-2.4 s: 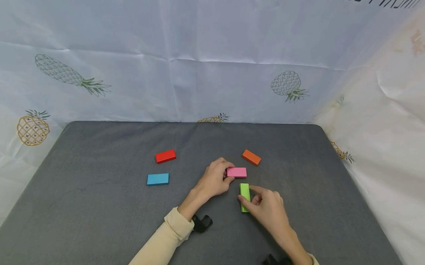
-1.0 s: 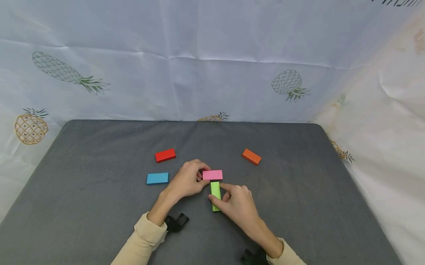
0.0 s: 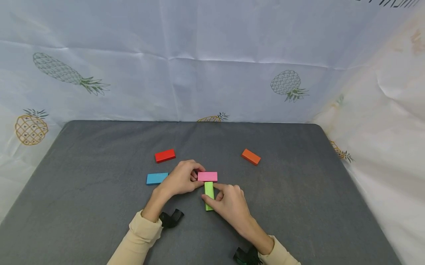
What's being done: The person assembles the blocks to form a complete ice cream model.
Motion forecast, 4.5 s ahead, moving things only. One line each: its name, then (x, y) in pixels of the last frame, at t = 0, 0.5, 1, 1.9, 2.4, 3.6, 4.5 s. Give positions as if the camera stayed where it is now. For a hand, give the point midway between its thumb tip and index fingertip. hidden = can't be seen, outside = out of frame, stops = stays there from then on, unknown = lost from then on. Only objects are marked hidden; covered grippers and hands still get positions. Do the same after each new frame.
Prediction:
right hand: (204, 196) (204, 194) (205, 194) (206, 192) (205, 192) (210, 190) (224, 178)

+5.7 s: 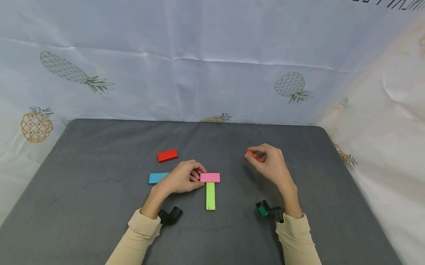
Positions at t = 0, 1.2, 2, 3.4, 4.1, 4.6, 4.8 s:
orange block: (254, 157) (254, 157) (254, 157) (252, 158) (248, 158) (243, 158) (239, 160)
right hand: (247, 156) (254, 157) (254, 159) (256, 162) (250, 162) (245, 162) (241, 162)

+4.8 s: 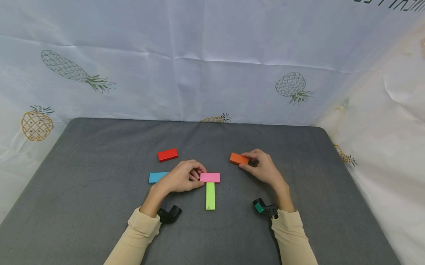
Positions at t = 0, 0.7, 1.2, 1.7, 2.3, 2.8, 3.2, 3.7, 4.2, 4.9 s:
orange block: (239, 160) (229, 162) (224, 165) (221, 168) (219, 169) (220, 169) (215, 169) stops
right hand: (241, 162) (230, 165) (226, 167) (221, 171) (226, 170) (227, 171) (223, 171) (223, 170) stops

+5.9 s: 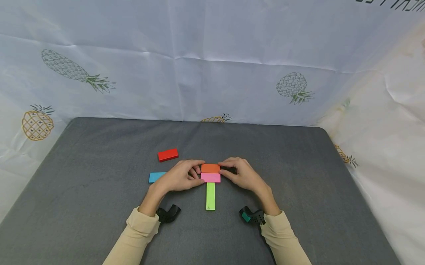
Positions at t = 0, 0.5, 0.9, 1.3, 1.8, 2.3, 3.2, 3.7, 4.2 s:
left hand: (204, 174) (204, 175) (204, 175) (204, 175) (204, 174) (195, 174) (156, 170) (154, 178) (155, 182)

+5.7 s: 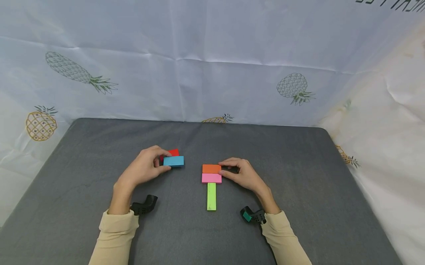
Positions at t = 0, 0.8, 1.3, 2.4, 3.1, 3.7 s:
blue block: (173, 161) (188, 155) (193, 155) hidden (196, 160) (196, 160)
left hand: (168, 165) (183, 156) (189, 157) unknown

